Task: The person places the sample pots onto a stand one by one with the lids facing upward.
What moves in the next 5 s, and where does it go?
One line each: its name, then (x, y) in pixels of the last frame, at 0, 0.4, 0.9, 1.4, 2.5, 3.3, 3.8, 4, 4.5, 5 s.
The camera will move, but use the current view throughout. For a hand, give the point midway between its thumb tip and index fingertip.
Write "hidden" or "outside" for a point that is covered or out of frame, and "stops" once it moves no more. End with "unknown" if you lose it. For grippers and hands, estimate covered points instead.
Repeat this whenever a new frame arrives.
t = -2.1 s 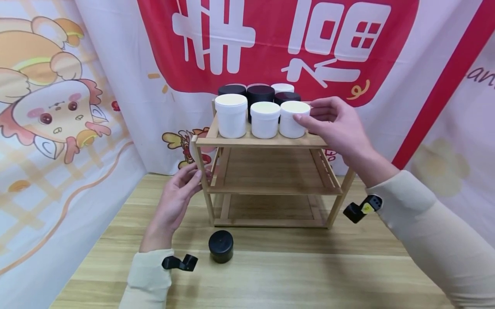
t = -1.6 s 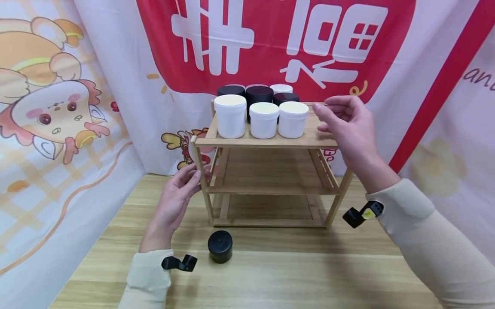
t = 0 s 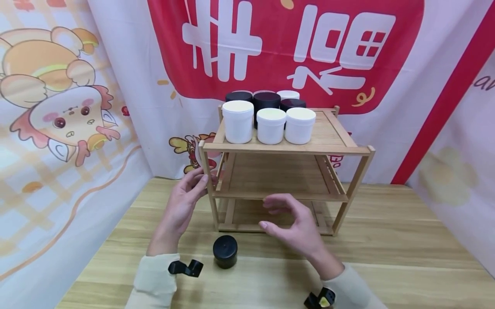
small black lidded pot: (225, 251) (225, 251) (225, 251) (225, 251) (225, 248) (226, 250) (228, 250) (230, 248) (239, 238) (248, 223)
right hand: (259, 212) (242, 228) (229, 241) (225, 240) (217, 248) (220, 251) (222, 250) (224, 248) (233, 239) (241, 224)

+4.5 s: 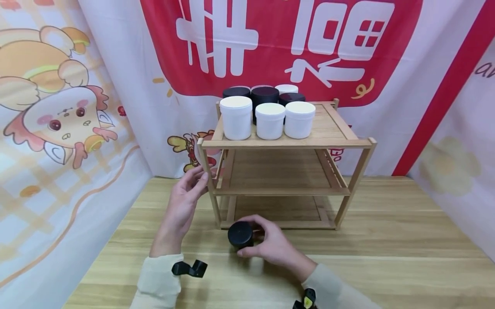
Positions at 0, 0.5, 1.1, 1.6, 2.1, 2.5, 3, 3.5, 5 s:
small black lidded pot: (241, 236) (249, 221) (255, 215) (258, 212) (266, 207) (279, 192) (295, 176) (308, 158) (336, 118)
right hand: (235, 237) (243, 222) (248, 215) (251, 210) (260, 204) (271, 190) (288, 172) (302, 153) (329, 110)

